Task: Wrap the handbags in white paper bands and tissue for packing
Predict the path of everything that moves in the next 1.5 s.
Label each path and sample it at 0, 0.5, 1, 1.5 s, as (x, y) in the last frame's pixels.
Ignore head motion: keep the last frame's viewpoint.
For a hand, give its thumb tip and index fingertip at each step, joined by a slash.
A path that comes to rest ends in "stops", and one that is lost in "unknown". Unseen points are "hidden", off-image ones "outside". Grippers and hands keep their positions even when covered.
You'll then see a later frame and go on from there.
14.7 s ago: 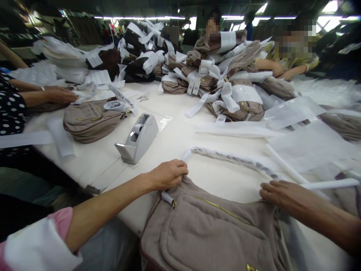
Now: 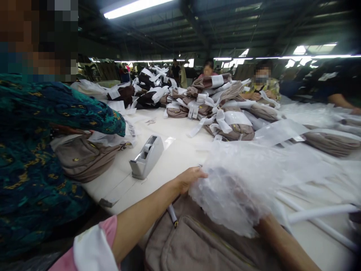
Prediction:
taupe corduroy handbag with gold zipper: (209, 245) (209, 245) (209, 251) (211, 252)
clear air-cushion bubble sheet: (237, 184) (235, 185) (230, 193) (237, 194)
left hand: (209, 177)/(210, 174) (209, 176)/(210, 172) (212, 183)/(212, 179) (210, 180)/(215, 184)

